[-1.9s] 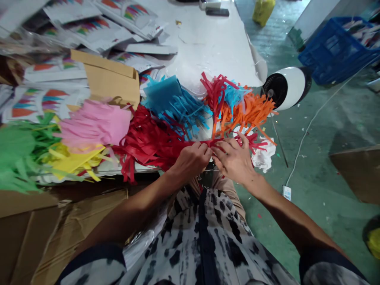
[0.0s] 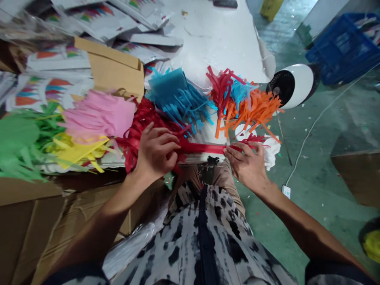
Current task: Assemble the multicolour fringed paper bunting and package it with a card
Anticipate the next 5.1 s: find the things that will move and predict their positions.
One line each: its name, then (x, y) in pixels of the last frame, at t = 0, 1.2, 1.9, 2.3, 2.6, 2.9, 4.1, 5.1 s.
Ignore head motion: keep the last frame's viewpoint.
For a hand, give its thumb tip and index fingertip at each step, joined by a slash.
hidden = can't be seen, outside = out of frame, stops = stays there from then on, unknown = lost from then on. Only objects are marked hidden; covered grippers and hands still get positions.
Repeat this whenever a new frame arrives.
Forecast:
red fringed paper tassel: (203, 148) (208, 147) (209, 146) (212, 146) (211, 146) (209, 145) (210, 147) (203, 176)
left hand: (181, 150)/(186, 152) (200, 144)/(195, 145) (193, 149)/(198, 148) (205, 147)/(205, 148) (204, 145)/(201, 146) (202, 144)/(198, 143) (205, 151)/(204, 153) (200, 144)/(196, 144)
right hand: (232, 157)/(220, 152) (220, 145)/(222, 146) (229, 155)/(220, 152) (219, 150)/(216, 149) (219, 146)/(221, 147) (219, 144)/(222, 146) (213, 147)/(210, 149) (204, 151)/(195, 138)

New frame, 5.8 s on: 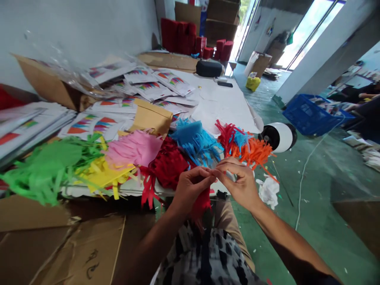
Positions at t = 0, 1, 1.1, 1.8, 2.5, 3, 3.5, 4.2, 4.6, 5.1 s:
red fringed paper tassel: (202, 198) (203, 192) (203, 196) (215, 219) (214, 211) (212, 209) (214, 205) (223, 193) (250, 109) (230, 128)
left hand: (217, 177)/(213, 181) (210, 168)/(208, 170) (209, 170)/(208, 171) (227, 195)/(225, 196) (231, 202)/(230, 203) (232, 204)/(227, 197) (233, 199)/(230, 195) (223, 199)/(225, 200) (171, 183)/(174, 183) (157, 153)/(151, 150)
right hand: (213, 173)/(212, 177) (211, 124)/(209, 122) (212, 124)/(210, 123) (229, 193)/(231, 192) (230, 201)/(232, 200) (233, 200)/(233, 199) (236, 197)/(235, 197) (235, 173)/(233, 181) (237, 135)/(234, 122) (212, 151)/(208, 145)

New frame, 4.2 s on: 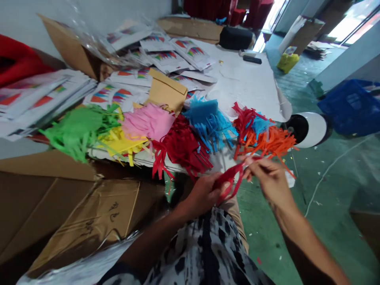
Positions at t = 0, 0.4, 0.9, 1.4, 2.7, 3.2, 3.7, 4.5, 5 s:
red fringed paper tassel: (230, 177) (279, 89) (250, 112) stops
pink fringed paper sheet: hidden hidden hidden hidden (167, 114) (181, 130) (188, 138) (207, 128) (237, 203)
stack of pink fringed paper: (148, 123) (148, 123) (146, 119) (143, 117) (152, 127) (167, 132) (170, 136) (159, 124) (158, 131)
left hand: (228, 182)/(230, 184) (178, 159)/(181, 160) (168, 129)/(162, 126) (153, 128)/(155, 127) (127, 155)/(132, 152) (174, 134)/(166, 131) (182, 134)/(179, 130) (146, 98)/(144, 97) (152, 100)/(156, 93)
right hand: (247, 159)/(243, 166) (256, 119)/(256, 103) (225, 133)/(220, 127) (168, 121)/(169, 127) (189, 107)/(190, 108) (200, 128)/(199, 130) (220, 129)/(201, 114) (235, 121)/(246, 129) (233, 188)/(238, 184)

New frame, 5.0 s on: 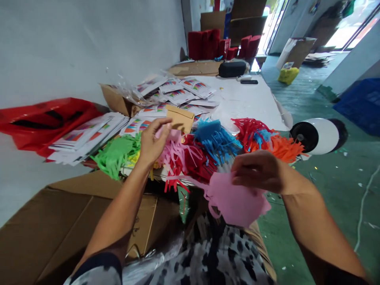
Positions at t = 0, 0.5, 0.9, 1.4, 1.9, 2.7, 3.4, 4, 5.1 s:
pink fringed paper sheet: (236, 198) (247, 212) (234, 183) (236, 180) (234, 176) (234, 177) (238, 175) (228, 173) (232, 172)
left hand: (170, 127)/(173, 122) (226, 236)/(222, 230) (207, 177)/(201, 182) (232, 192)/(239, 186) (225, 184)/(226, 184) (226, 170)/(220, 173) (230, 185)/(238, 183) (193, 156)/(194, 157) (226, 172)/(223, 176)
right hand: (230, 185)/(236, 184) (254, 194)/(254, 198) (244, 171)/(248, 176) (242, 174)/(239, 163) (251, 187)/(244, 184) (244, 174)/(248, 181) (259, 186)/(249, 175) (247, 187)/(238, 181) (242, 175)/(244, 176)

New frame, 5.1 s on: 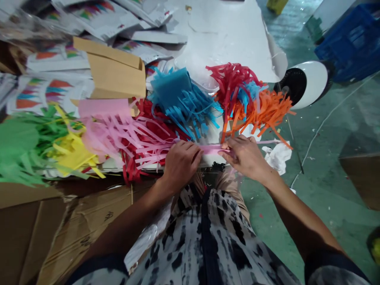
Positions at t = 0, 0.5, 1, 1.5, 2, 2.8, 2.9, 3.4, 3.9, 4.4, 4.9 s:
left hand: (202, 151)/(199, 155) (198, 146)/(195, 151) (208, 155)/(212, 154) (199, 160)/(206, 157) (207, 155)/(208, 156) (203, 150)/(199, 150) (203, 149)/(198, 150) (207, 150)/(210, 144) (196, 154)/(198, 156) (209, 152)/(209, 152) (206, 149)/(201, 146)
right hand: (222, 151)/(225, 150) (221, 144)/(228, 151) (225, 153)/(217, 153) (222, 158)/(212, 150) (223, 151)/(216, 151) (226, 150)/(227, 152) (227, 150)/(229, 153) (227, 150)/(226, 146) (240, 157)/(234, 152) (224, 150)/(220, 151) (226, 149)/(226, 150)

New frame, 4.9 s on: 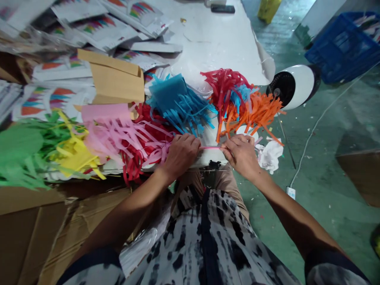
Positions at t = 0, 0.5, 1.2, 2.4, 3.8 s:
pink fringed paper sheet: (211, 147) (214, 148) (214, 166) (220, 189) (181, 155)
left hand: (202, 148)/(197, 146) (201, 147)/(206, 146) (209, 174)/(214, 169) (229, 170)/(224, 171) (191, 132)/(190, 134)
right hand: (221, 148)/(222, 149) (226, 147)/(224, 146) (221, 172)/(215, 167) (227, 161)/(222, 161) (199, 85)/(200, 87)

